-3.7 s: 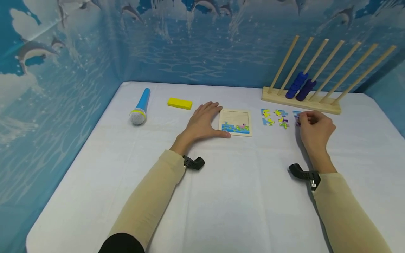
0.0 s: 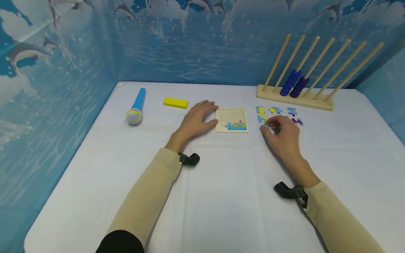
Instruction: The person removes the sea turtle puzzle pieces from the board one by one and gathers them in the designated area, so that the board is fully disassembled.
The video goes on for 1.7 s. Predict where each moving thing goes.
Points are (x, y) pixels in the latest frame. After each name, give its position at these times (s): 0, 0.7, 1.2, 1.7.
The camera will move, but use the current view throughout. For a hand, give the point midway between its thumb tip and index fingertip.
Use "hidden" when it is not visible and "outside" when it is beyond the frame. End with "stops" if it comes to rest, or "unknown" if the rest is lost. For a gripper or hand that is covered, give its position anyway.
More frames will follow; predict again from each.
right hand: (272, 124) (253, 120) (244, 121) (244, 120)

